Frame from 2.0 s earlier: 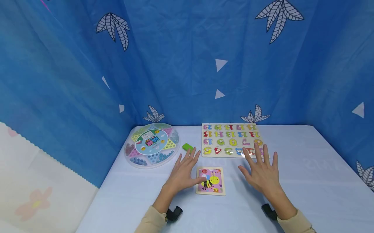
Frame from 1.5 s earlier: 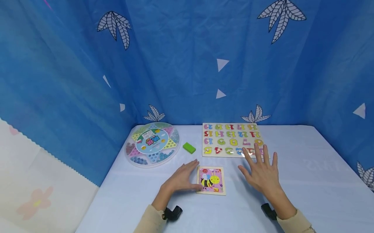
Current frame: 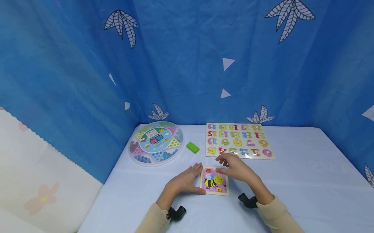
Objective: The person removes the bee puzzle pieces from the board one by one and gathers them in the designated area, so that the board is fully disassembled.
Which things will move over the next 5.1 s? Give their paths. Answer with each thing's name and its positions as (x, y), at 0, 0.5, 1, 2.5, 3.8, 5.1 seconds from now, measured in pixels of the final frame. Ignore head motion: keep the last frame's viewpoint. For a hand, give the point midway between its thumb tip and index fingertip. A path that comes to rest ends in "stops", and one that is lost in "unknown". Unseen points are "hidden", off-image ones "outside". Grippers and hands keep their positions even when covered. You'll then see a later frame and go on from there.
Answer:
pink puzzle piece with red flower: (209, 172) (209, 172) (208, 171) (208, 171) (210, 171) (233, 172)
right hand: (217, 167) (206, 173) (206, 176) (205, 174) (208, 173) (233, 174)

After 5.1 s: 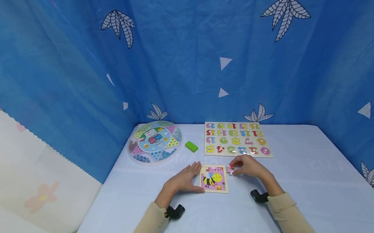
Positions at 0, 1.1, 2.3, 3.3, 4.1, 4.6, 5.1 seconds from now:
right hand: (231, 172) (234, 171) (234, 172) (221, 170) (211, 172) stops

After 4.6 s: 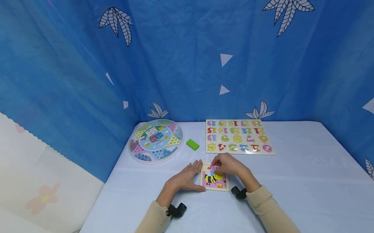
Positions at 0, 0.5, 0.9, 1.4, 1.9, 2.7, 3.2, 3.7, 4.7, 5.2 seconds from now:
pink puzzle piece with wing tip: (213, 168) (213, 168) (213, 167) (213, 167) (213, 168) (213, 167) (215, 167) (224, 166) (240, 165) (244, 166)
right hand: (213, 172) (212, 172) (212, 172) (211, 171) (212, 172) (213, 171) (216, 170) (225, 169) (241, 169) (245, 170)

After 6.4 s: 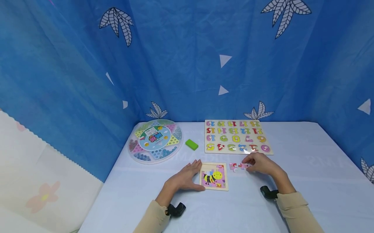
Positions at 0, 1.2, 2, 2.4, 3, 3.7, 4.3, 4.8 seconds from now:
right hand: (245, 169) (237, 168) (220, 171) stops

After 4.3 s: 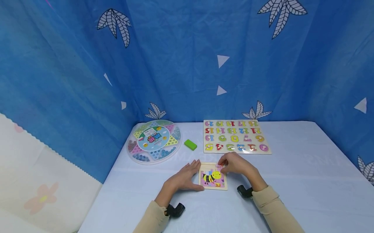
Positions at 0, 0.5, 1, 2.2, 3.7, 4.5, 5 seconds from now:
pink puzzle piece with bee antennae: (220, 168) (220, 168) (220, 168) (244, 167) (255, 167) stops
right hand: (219, 171) (219, 170) (220, 171) (244, 170) (256, 169) stops

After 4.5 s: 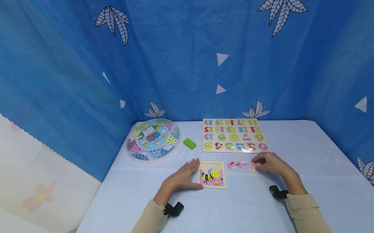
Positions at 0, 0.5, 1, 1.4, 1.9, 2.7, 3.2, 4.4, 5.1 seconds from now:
right hand: (254, 168) (254, 167) (246, 168) (237, 168) (226, 169) (207, 174) (203, 177) stops

